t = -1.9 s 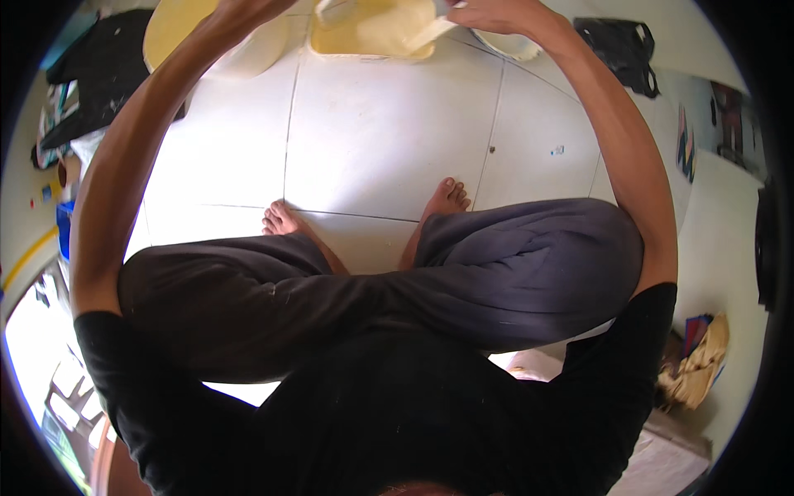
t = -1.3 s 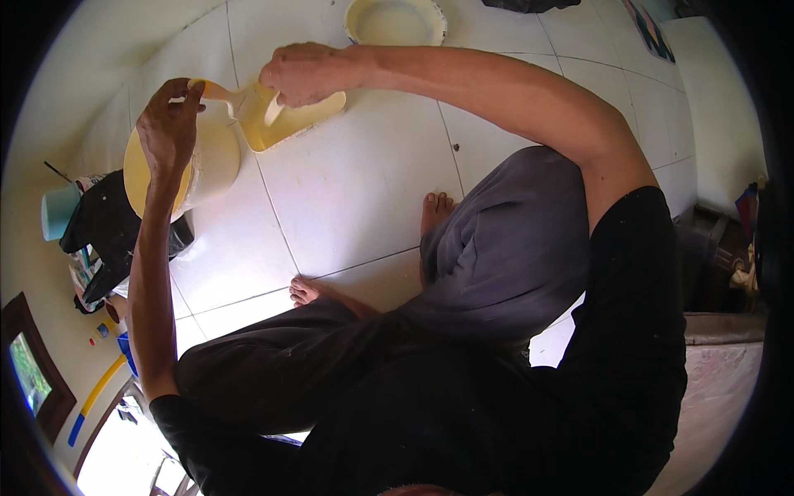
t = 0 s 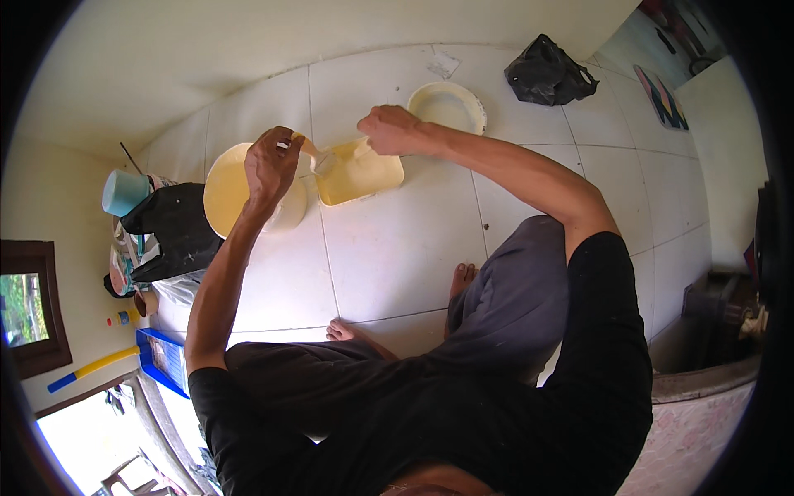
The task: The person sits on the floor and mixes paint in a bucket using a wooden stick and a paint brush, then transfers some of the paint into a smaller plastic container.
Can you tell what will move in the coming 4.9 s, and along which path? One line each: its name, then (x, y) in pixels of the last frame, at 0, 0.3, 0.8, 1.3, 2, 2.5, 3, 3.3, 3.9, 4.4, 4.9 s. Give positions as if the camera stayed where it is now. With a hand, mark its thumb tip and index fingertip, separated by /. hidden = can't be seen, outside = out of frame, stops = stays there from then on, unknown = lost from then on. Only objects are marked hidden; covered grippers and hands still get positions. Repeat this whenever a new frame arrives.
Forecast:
wooden stirring stick: (362, 148) (354, 184) (355, 151) (373, 144) (387, 181) (385, 175) (400, 171) stops
round paint-stained basin: (447, 109) (447, 109) (447, 109) (447, 109) (447, 109) (447, 109) (446, 116) (442, 115) (426, 105) (404, 97) (386, 103)
right hand: (380, 142)/(378, 139) (375, 170)/(377, 165) (376, 146)/(379, 139) (392, 133)/(393, 131) (407, 183)/(415, 168) (401, 166)/(420, 165) (485, 124)/(491, 130) (466, 131)/(469, 132) (459, 117)/(465, 113) (446, 107)/(450, 102) (431, 109)/(436, 103)

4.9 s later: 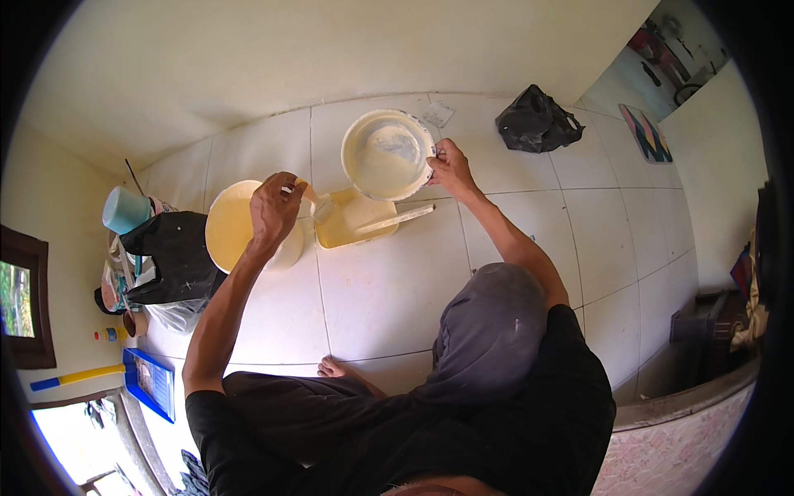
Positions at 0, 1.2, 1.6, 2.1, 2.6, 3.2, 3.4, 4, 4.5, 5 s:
paint brush with yellow-tipped handle: (315, 200) (315, 199) (317, 197) (315, 197) (313, 196) (332, 201) (330, 211) (326, 213) (331, 220) (319, 212)
wooden stirring stick: (396, 218) (396, 218) (396, 218) (386, 223) (348, 210) (335, 221) (342, 220) (344, 199) (354, 204) (356, 211)
round paint-stained basin: (388, 155) (416, 150) (427, 163) (413, 154) stops
left hand: (302, 184)/(296, 184) (303, 185)/(297, 185) (306, 182)/(300, 181) (307, 179)/(302, 178) (307, 178)/(300, 178) (321, 182)/(319, 180) (320, 185)/(316, 183) (323, 192)/(319, 191) (332, 210)/(329, 204) (318, 201)/(313, 196)
right hand: (428, 158)/(432, 152) (446, 166)/(449, 163) (454, 177)/(457, 177) (421, 215)/(435, 199) (390, 195)/(389, 186) (381, 206)/(390, 198) (387, 205)/(399, 198) (387, 184)/(393, 177) (385, 194)/(386, 185) (393, 193)/(397, 187)

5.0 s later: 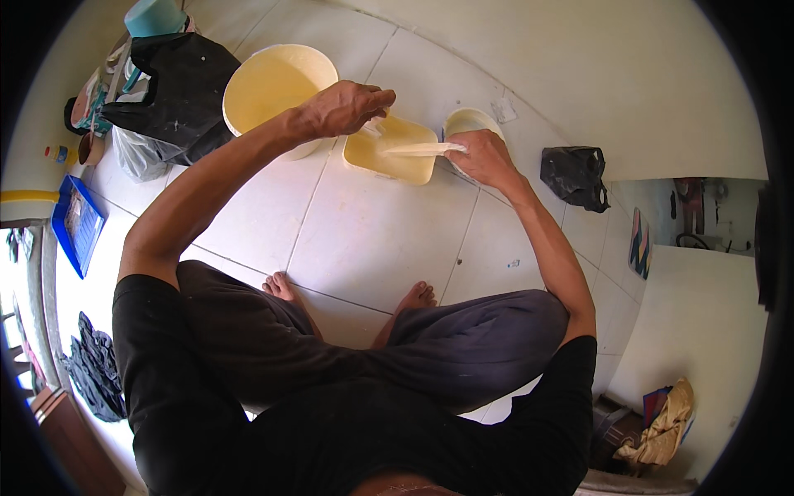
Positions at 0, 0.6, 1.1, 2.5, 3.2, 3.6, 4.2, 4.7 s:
paint brush with yellow-tipped handle: (375, 125) (375, 110) (376, 115) hidden hidden (376, 110) (377, 111) (374, 99)
wooden stirring stick: (426, 149) (407, 158) (449, 140) (396, 156) (390, 157) (435, 144) (440, 160) (405, 147)
left hand: (380, 114)/(381, 106) (377, 89)/(372, 83) (375, 93)/(368, 88) (391, 94)/(382, 89) (389, 93)/(379, 89) (386, 94)/(376, 87) (386, 91)/(374, 85) (376, 81)/(364, 76)
right hand: (449, 153)/(453, 150) (427, 167)/(435, 165) (455, 146)/(461, 146) (437, 159)/(439, 149) (432, 161)/(432, 150) (454, 152)/(462, 150) (463, 166)/(473, 161) (415, 159)/(426, 158)

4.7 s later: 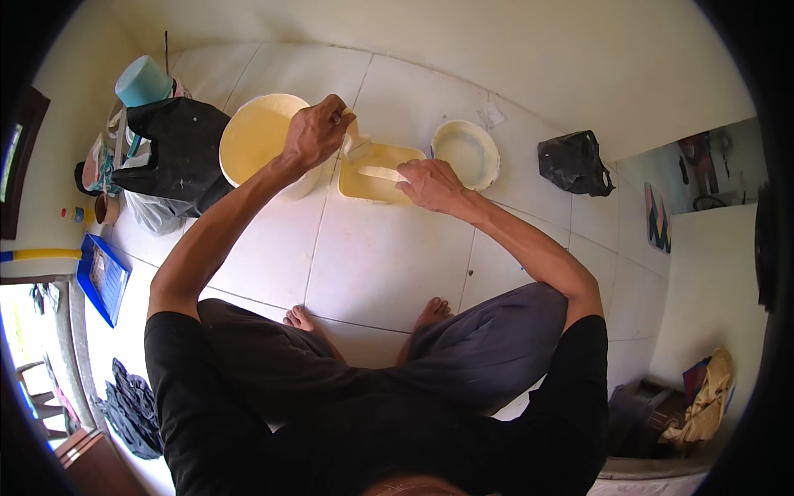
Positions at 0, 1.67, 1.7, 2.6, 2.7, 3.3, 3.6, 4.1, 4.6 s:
wooden stirring stick: (383, 174) (382, 173) (380, 177) (423, 172) (422, 184) (379, 175) (406, 184) (419, 163) (393, 164)
right hand: (404, 181)/(415, 178) (405, 182)/(413, 180) (404, 183)/(413, 181) (448, 178)/(454, 177) (447, 183)/(455, 182) (399, 189)/(408, 183) (428, 184)/(436, 180) (440, 171)/(446, 170) (418, 175)/(429, 174)

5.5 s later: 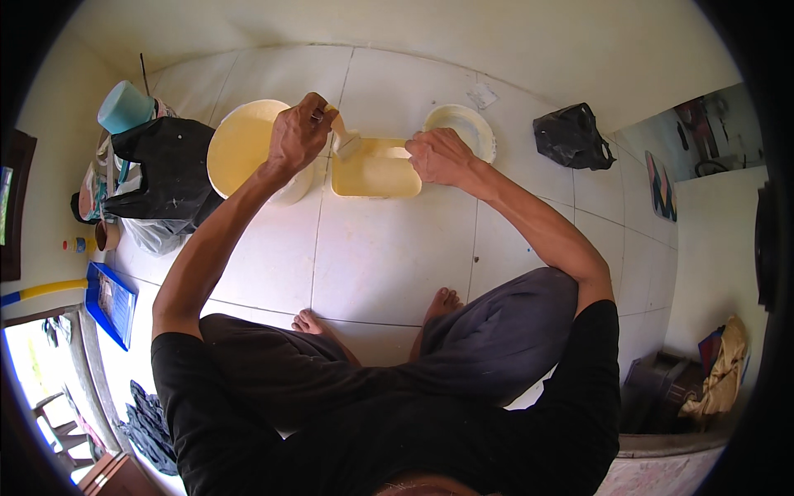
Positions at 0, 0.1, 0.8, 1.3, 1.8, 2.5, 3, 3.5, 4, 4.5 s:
wooden stirring stick: (395, 153) (406, 154) (371, 167) (411, 159) (412, 178) (404, 180) (413, 163) (387, 159) (408, 159) (428, 154)
right hand: (422, 156)/(432, 158) (430, 159)/(438, 159) (392, 176)/(405, 173) (436, 160)/(444, 157) (435, 173)/(445, 170) (421, 177)/(430, 175) (436, 166)/(445, 165) (408, 170)/(420, 168) (432, 164)/(443, 164) (457, 166)/(462, 161)

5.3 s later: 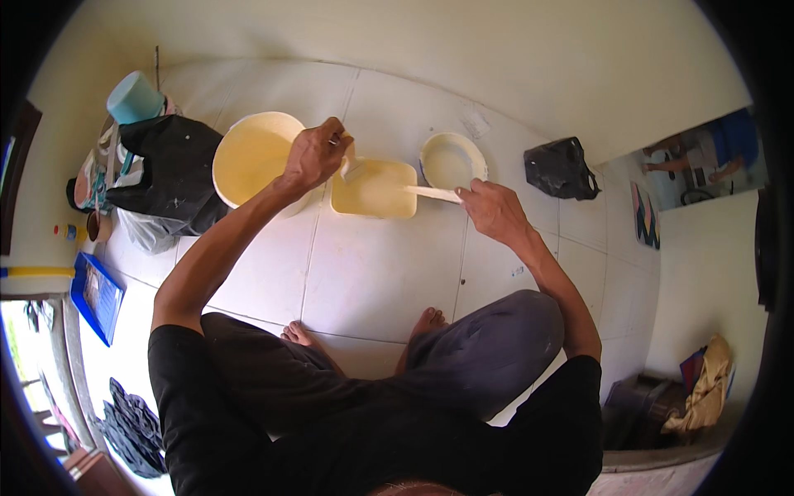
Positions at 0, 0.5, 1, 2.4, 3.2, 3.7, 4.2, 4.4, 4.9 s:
paint brush with yellow-tipped handle: (349, 156) (352, 159) (354, 159) hidden (383, 185) (413, 178) (417, 198) (407, 196) (416, 201)
wooden stirring stick: (434, 192) (453, 192) (466, 196) (279, 151) (300, 135) stops
left hand: (348, 139)/(339, 136) (351, 137)/(339, 135) (352, 137)/(340, 136) (369, 171)/(359, 162) (381, 157)/(374, 151) (339, 188)/(327, 194) (310, 188)/(326, 193) (315, 180)/(327, 187) (336, 184)/(350, 190)
right hand: (470, 205)/(464, 193) (482, 203)/(479, 190) (496, 201)/(498, 195) (303, 141)/(300, 119) (377, 178)/(380, 167) (420, 169)/(423, 173) (438, 192)/(432, 194) stops

